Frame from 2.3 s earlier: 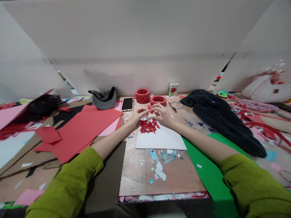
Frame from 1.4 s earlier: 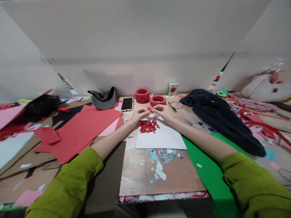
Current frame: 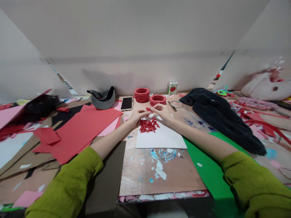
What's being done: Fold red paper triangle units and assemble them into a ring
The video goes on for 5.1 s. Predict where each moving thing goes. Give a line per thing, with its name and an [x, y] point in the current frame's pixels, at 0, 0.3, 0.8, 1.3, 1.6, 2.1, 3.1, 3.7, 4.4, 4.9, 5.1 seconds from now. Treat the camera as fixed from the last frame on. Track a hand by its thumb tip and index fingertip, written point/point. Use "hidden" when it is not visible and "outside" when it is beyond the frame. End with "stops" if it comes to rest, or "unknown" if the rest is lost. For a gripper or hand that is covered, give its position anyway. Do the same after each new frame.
right hand: [151, 110]/[153, 111] [151, 111]/[151, 112] [152, 112]/[151, 112] [152, 113]/[151, 113] [152, 114]/[151, 114] [151, 114]/[151, 115] [152, 113]/[150, 114] [152, 113]/[153, 110] [150, 113]/[155, 118] [149, 116]/[149, 117] [152, 110]/[152, 113]

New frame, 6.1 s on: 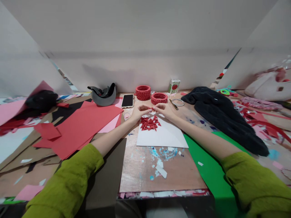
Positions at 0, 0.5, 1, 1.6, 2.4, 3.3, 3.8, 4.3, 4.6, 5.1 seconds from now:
right hand: [153, 108]/[154, 111] [153, 109]/[153, 110] [154, 111]/[152, 111] [152, 110]/[153, 110] [152, 112]/[153, 111] stops

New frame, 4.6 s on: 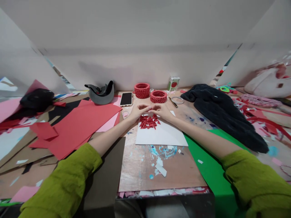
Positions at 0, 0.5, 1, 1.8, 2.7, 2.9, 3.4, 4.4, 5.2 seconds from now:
left hand: [152, 108]/[151, 109] [152, 110]/[152, 109] [153, 111]/[152, 111] [150, 105]/[151, 107] [139, 129]/[151, 107] [140, 131]/[149, 108] [157, 127]/[161, 107] [147, 104]/[151, 106] [141, 95]/[144, 96]
right hand: [149, 112]/[152, 113] [149, 111]/[153, 114] [149, 114]/[155, 115] [154, 102]/[153, 107] [156, 102]/[155, 106] [156, 102]/[155, 106] [157, 102]/[155, 106] [159, 99]/[158, 100] [159, 96]/[158, 96]

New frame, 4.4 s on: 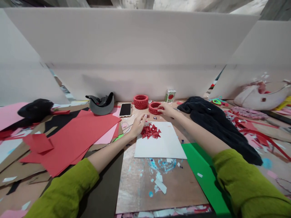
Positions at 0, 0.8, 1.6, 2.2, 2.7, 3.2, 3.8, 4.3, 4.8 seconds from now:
thin ring chain of red paper units: [156, 105] [155, 102] [154, 124] [155, 124] [155, 133] [155, 134] [156, 133] [157, 131] [158, 128]
left hand: [147, 116]/[150, 118] [142, 107]/[144, 108] [153, 114]/[154, 114] [155, 114]/[155, 115] [154, 113]/[154, 112] [155, 114]/[155, 114] [158, 112]/[156, 112] [153, 107]/[154, 107] [150, 104]/[151, 104]
right hand: [158, 110]/[156, 112] [158, 108]/[157, 108] [153, 114]/[152, 114] [155, 112]/[154, 115] [157, 111]/[154, 114] [160, 133]/[160, 132] [157, 138]/[159, 139] [157, 132]/[158, 134] [157, 130]/[158, 132]

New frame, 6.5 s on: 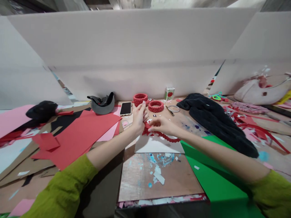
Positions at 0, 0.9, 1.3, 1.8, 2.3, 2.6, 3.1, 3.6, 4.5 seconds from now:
thin ring chain of red paper units: [155, 130] [151, 134] [148, 131] [147, 138] [148, 138] [147, 139] [143, 134] [144, 136] [147, 133]
left hand: [147, 102]/[145, 109] [144, 109]/[146, 109] [148, 136]/[149, 134] [147, 138]/[148, 138] [149, 140]/[148, 140] [149, 141]/[147, 140] [144, 135]/[144, 135] [146, 138]/[146, 138] [146, 134]/[145, 133]
right hand: [148, 131]/[148, 132] [146, 138]/[146, 137] [147, 136]/[148, 131] [145, 141]/[144, 134] [155, 144]/[157, 145] [155, 143]/[155, 146] [146, 136]/[146, 135] [146, 138]/[146, 138] [159, 129]/[157, 127]

